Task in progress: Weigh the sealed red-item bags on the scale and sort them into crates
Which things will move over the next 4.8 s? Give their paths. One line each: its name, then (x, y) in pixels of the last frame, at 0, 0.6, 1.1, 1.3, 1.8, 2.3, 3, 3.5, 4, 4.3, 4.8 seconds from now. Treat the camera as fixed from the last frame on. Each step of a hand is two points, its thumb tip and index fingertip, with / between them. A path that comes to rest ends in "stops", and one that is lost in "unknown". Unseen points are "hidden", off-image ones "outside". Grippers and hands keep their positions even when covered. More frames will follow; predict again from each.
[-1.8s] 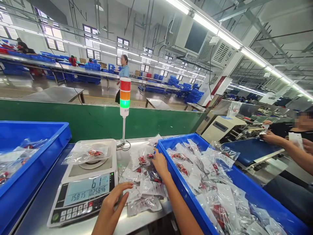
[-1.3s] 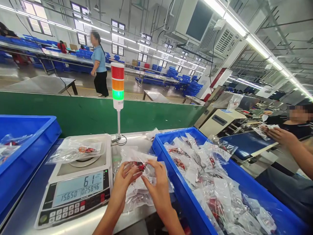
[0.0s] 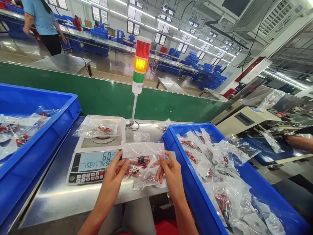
sealed bag of red parts: (143, 162) (140, 168) (138, 164) (138, 164) (136, 163) (136, 162) (141, 155) (142, 152) (137, 152) (136, 157) (128, 154)
left hand: (134, 158)/(129, 153) (124, 161)/(127, 154) (117, 167)/(116, 158) (116, 171)/(114, 163) (131, 164)/(127, 151) (132, 165)/(122, 151) (130, 171)/(126, 145) (132, 164)/(129, 153) (128, 155)/(127, 150) (130, 156)/(127, 150) (124, 156)/(124, 151)
right hand: (159, 155)/(157, 156) (158, 161)/(155, 161) (158, 161)/(157, 160) (159, 160)/(158, 161) (149, 158)/(146, 157) (153, 156)/(149, 156) (160, 151)/(156, 157) (160, 150)/(158, 153) (153, 151)/(151, 152) (151, 149)/(157, 134) (134, 164)/(134, 148)

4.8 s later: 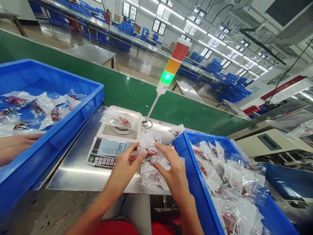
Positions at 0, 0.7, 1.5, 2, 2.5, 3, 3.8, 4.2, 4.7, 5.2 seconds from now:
sealed bag of red parts: (119, 120) (109, 104) (78, 152) (77, 151) (73, 150) stops
sealed bag of red parts: (149, 149) (143, 117) (122, 122) (122, 122) (126, 121) (131, 108) (122, 118) (122, 118) (126, 117) (128, 113)
sealed bag of red parts: hidden hidden (152, 142) (152, 142) (152, 142) (152, 142) (152, 142) (152, 142) (158, 138) (168, 131)
left hand: (146, 149)/(143, 144) (101, 99)/(103, 100) (73, 146)/(73, 144) (81, 145)/(83, 143) (118, 107)/(121, 109) (122, 94)/(120, 101) (92, 112)/(95, 107) (76, 143)/(80, 141) (119, 110)/(125, 112) (136, 103)/(135, 106)
right hand: (151, 159)/(153, 144) (142, 125)/(145, 116) (162, 134)/(161, 130) (159, 136)/(157, 135) (139, 120)/(144, 125) (145, 103)/(148, 110) (164, 126)/(162, 129) (153, 146)/(154, 140) (158, 140)/(156, 138) (170, 136)/(167, 132)

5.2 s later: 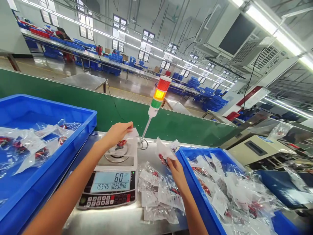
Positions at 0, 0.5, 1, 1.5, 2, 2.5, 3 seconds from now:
sealed bag of red parts: (64, 195) (64, 195) (68, 190) (71, 187) (61, 176) (123, 149) (121, 150)
sealed bag of red parts: (125, 140) (123, 146) (123, 146) (123, 146) (151, 130) (186, 161) (171, 200)
sealed bag of red parts: (165, 153) (166, 154) (166, 156) (154, 165) stops
left hand: (131, 129)/(130, 132) (119, 123)/(118, 115) (125, 131)/(126, 125) (75, 176)/(75, 170) (59, 178)/(63, 166) (128, 148)/(130, 143) (163, 197)/(159, 194)
right hand: (168, 158)/(164, 153) (169, 158)/(165, 153) (170, 160)/(166, 156) (149, 148)/(148, 148) (162, 128)/(162, 131) (196, 157)/(194, 158) (187, 204)/(178, 190)

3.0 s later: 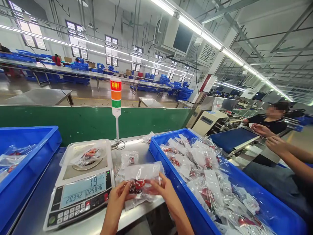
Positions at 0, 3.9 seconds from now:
left hand: (132, 182)/(134, 183) (135, 196)/(136, 184)
right hand: (150, 179)/(148, 173) (216, 181)/(215, 185)

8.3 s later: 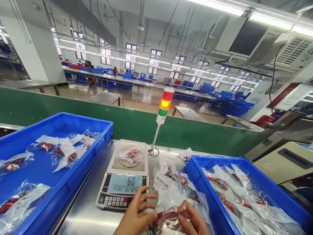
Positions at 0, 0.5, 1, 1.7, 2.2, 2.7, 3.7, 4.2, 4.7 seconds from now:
sealed bag of red parts: (131, 155) (131, 155) (131, 155) (93, 161) (88, 188) stops
sealed bag of red parts: (169, 210) (164, 217) (178, 206) (129, 157) (129, 155) (129, 155) (135, 148) (129, 156) (129, 156)
sealed bag of red parts: hidden hidden hidden hidden hidden (185, 191) (183, 196) (180, 205) (180, 205)
left hand: (156, 214)/(150, 186) outside/(147, 227) (130, 183)/(133, 173) (88, 175)/(90, 169) (86, 206)/(87, 192) (106, 186)/(110, 177) (130, 140)/(134, 140) (122, 161)/(126, 153) (124, 163)/(128, 156)

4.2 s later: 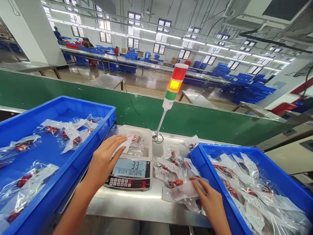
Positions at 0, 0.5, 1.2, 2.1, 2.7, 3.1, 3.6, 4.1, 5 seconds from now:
sealed bag of red parts: (182, 188) (182, 189) (183, 184) (133, 143) (130, 143) (130, 143) (130, 143) (90, 121) (48, 161)
sealed bag of red parts: hidden hidden hidden hidden (176, 170) (184, 167) (183, 168) (167, 161) (129, 145)
left hand: (124, 148)/(128, 139) (126, 150)/(130, 142) (128, 138)/(132, 136) (151, 189)/(156, 181) (93, 182)/(95, 175) (104, 190)/(100, 172) (116, 166)/(118, 150) (79, 113)/(83, 120) (108, 167)/(110, 160)
right hand: (192, 180)/(189, 181) (193, 182)/(190, 184) (192, 180)/(191, 183) (140, 145)/(137, 144) (181, 184)/(168, 170) (192, 178)/(183, 167) (190, 172)/(184, 166) unknown

